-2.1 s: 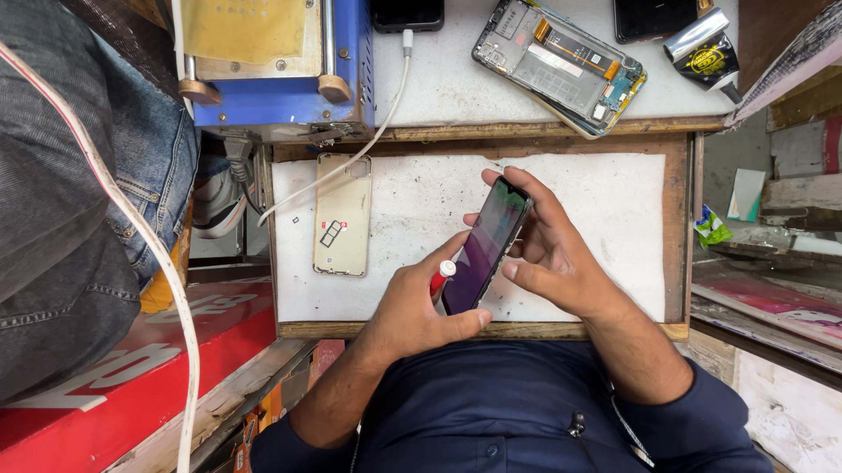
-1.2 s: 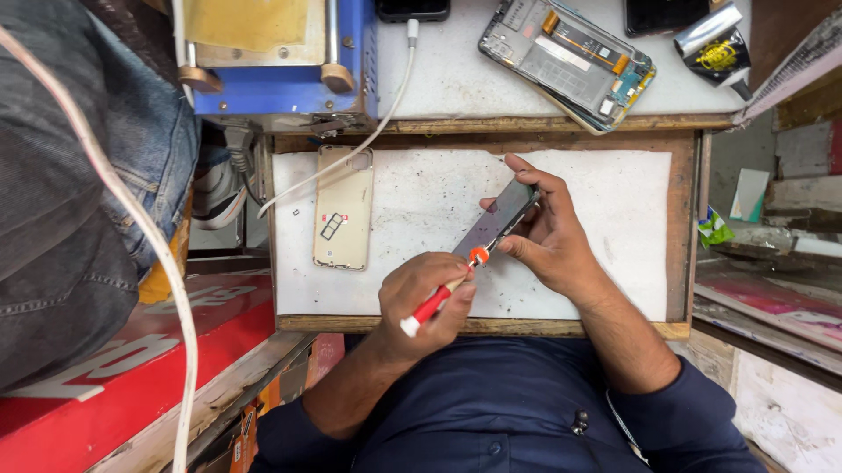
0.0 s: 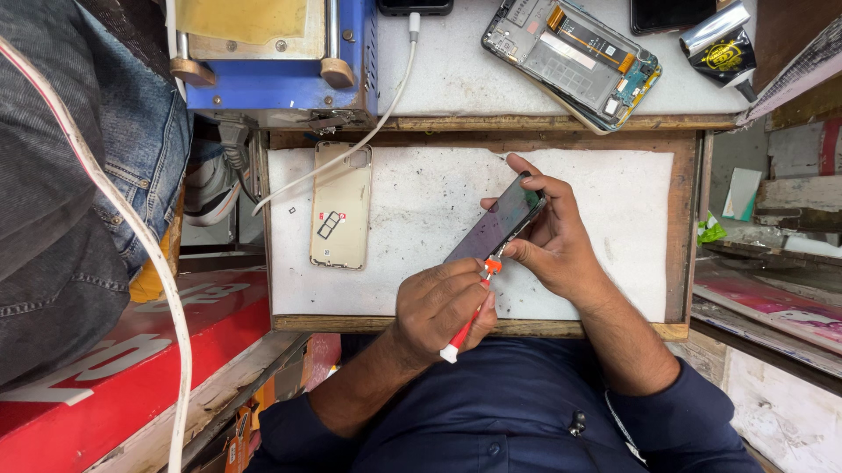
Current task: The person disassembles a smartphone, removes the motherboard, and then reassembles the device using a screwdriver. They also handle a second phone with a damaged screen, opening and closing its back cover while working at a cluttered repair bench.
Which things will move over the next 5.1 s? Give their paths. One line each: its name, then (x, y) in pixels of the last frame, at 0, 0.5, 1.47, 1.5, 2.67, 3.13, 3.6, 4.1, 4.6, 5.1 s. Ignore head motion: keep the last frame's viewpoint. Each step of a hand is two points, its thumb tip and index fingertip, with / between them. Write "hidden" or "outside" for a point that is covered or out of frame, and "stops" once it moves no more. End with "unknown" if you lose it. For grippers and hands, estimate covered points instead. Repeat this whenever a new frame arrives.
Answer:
black smartphone with its back cover removed: (495, 226) (494, 226) (499, 228) (500, 230) (479, 213) (487, 202) stops
red and white precision screwdriver: (471, 313) (474, 313) (470, 316) (464, 322) (441, 271) (402, 234) (420, 231) (439, 236) (404, 221) (403, 227)
left hand: (494, 292)/(484, 288) (495, 291)/(485, 287) (489, 301)/(481, 295) (484, 302)/(477, 295) (465, 267)/(453, 244) (419, 240)/(384, 200) (441, 235)/(416, 209) (450, 238)/(440, 218) (414, 218)/(379, 191) (424, 229)/(384, 201)
right hand: (505, 250)/(523, 183) (505, 248)/(524, 182) (523, 250)/(531, 188) (528, 248)/(532, 186) (510, 231)/(517, 188) (470, 269)/(470, 223) (476, 268)/(474, 228) (474, 268)/(472, 228) (475, 262)/(477, 233) (513, 233)/(514, 228)

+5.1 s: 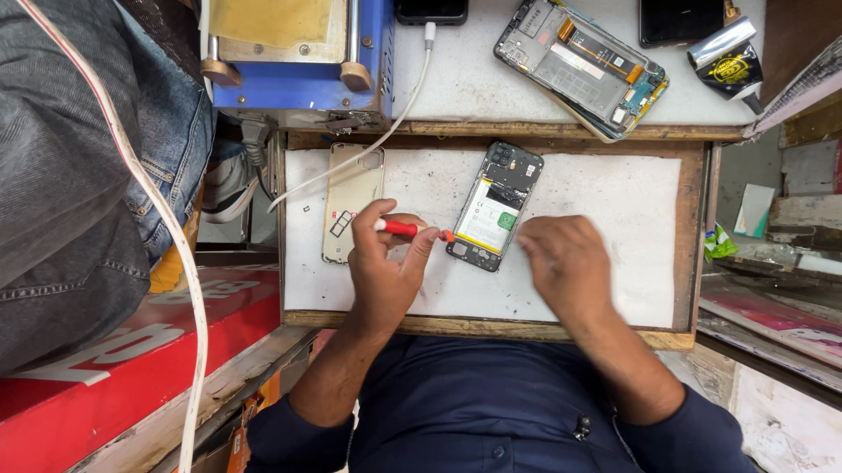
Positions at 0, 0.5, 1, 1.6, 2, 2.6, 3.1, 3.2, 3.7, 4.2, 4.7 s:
red and white precision screwdriver: (412, 230) (420, 236) (428, 233) (436, 231) (442, 229) (446, 234) (450, 238) (437, 231) (385, 234) (325, 234) (347, 225)
translucent beige phone case with SIM tray in it: (353, 204) (353, 204) (353, 204) (353, 204) (353, 204) (353, 204) (353, 204) (353, 204) (353, 204) (356, 206) (375, 188)
left hand: (433, 233)/(394, 203) (445, 237)/(415, 211) (455, 248)/(459, 228) (449, 240)/(458, 229) (453, 235)/(446, 219) (451, 242)/(464, 218) (451, 240)/(451, 215) (453, 235)/(443, 210) (393, 230)/(362, 204) (332, 230)/(321, 210) (360, 221)/(352, 195)
right hand: (521, 239)/(521, 234) (563, 229)/(564, 222) (493, 263)/(486, 252) (493, 262)/(488, 251) (492, 259)/(487, 249) (481, 253)/(478, 239) (467, 247)/(464, 232) (464, 246)/(462, 231) (437, 243)/(439, 235) (390, 237)/(391, 228) (428, 208)/(428, 200)

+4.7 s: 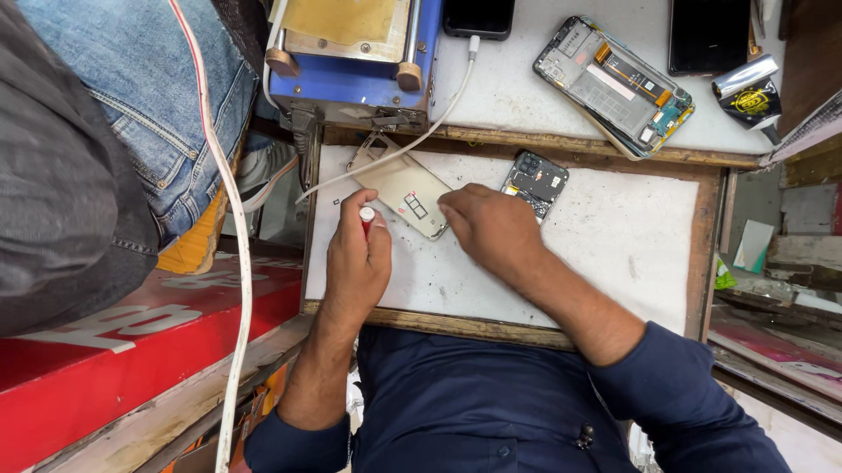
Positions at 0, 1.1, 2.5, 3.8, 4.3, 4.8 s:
red and white precision screwdriver: (367, 222) (456, 246) (492, 259) hidden hidden hidden
left hand: (380, 219)/(374, 193) (472, 249)/(462, 222) (511, 266)/(505, 243) (519, 269)/(518, 252) (512, 266)/(517, 252) (515, 268)/(531, 252)
right hand: (446, 212)/(446, 205) (525, 241)/(520, 231) (516, 244)/(514, 231) (526, 275)/(524, 259) (515, 280)/(521, 266) (514, 275)/(519, 258)

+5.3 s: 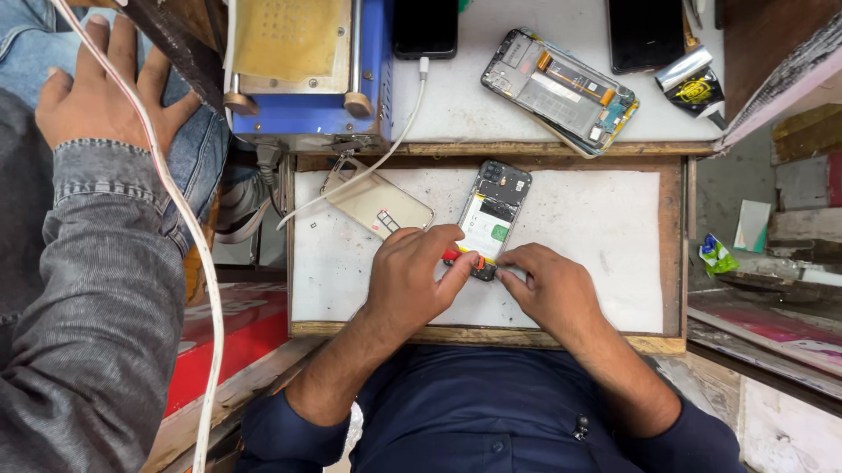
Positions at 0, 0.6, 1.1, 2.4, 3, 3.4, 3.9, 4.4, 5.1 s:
red and white precision screwdriver: (454, 256) (366, 244) (428, 253) hidden hidden (427, 250) (421, 250) (375, 239) (438, 269)
left hand: (472, 257)/(460, 236) (375, 241)/(346, 222) (445, 258)/(428, 220) (449, 258)/(443, 236) (443, 260)/(453, 246) (443, 252)/(429, 227) (439, 254)/(422, 228) (387, 237)/(361, 219) (454, 273)/(440, 247)
right hand: (498, 277)/(499, 261) (422, 238)/(419, 228) (518, 256)/(501, 244) (514, 256)/(496, 246) (512, 258)/(497, 247) (507, 254)/(493, 243) (461, 257)/(453, 246) (419, 242)/(421, 233) (517, 270)/(493, 255)

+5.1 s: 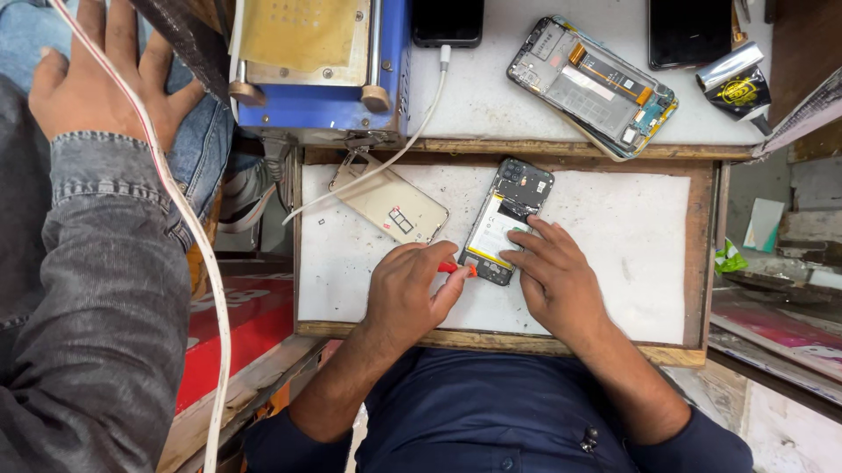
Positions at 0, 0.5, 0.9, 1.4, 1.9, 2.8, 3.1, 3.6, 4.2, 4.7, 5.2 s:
red and white precision screwdriver: (449, 268) (466, 271) hidden hidden hidden (370, 233) (421, 260) (459, 270) hidden hidden hidden
left hand: (465, 273)/(452, 246) (467, 281)/(467, 265) (463, 281)/(483, 264) (471, 276)/(472, 258) (472, 274)/(476, 250) (381, 229)/(353, 216) (435, 261)/(415, 242) (473, 274)/(463, 250) (482, 291)/(504, 272) (474, 286)/(497, 265) (481, 280)/(504, 261)
right hand: (528, 269)/(504, 254) (524, 271)/(501, 255) (521, 268)/(499, 253) (517, 267)/(499, 252) (489, 282)/(486, 258) (416, 231)/(421, 220) (478, 229)/(473, 217) (526, 274)/(501, 253) (523, 271)/(502, 252) (510, 283)/(495, 256) (506, 284)/(498, 266)

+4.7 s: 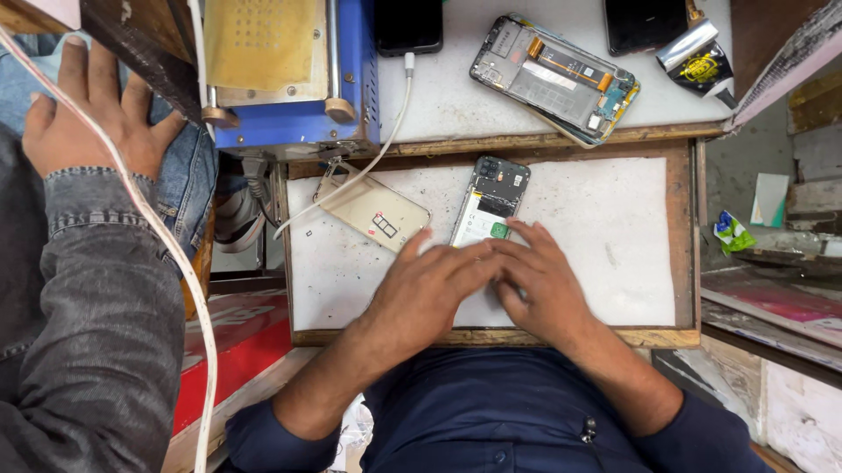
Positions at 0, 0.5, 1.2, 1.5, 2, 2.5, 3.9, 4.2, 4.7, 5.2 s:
red and white precision screwdriver: hidden hidden (357, 246) (424, 272) (464, 278) hidden hidden (405, 249) (352, 238) (352, 265)
left hand: (468, 284)/(488, 261) (473, 278)/(494, 256) (369, 241)/(344, 232) (437, 273)/(419, 256) (475, 279)/(467, 258) (488, 285)/(500, 268) (487, 285)/(496, 256) (418, 248)/(398, 227) (362, 233)/(332, 217) (348, 253)/(332, 248)
right hand: (506, 279)/(488, 253) (502, 280)/(492, 263) (413, 238)/(414, 227) (474, 232)/(440, 214) (524, 273)/(488, 257) (520, 273)/(486, 255) (514, 268)/(487, 253) (498, 271)/(484, 255) (400, 240)/(401, 226) (500, 222)/(492, 209)

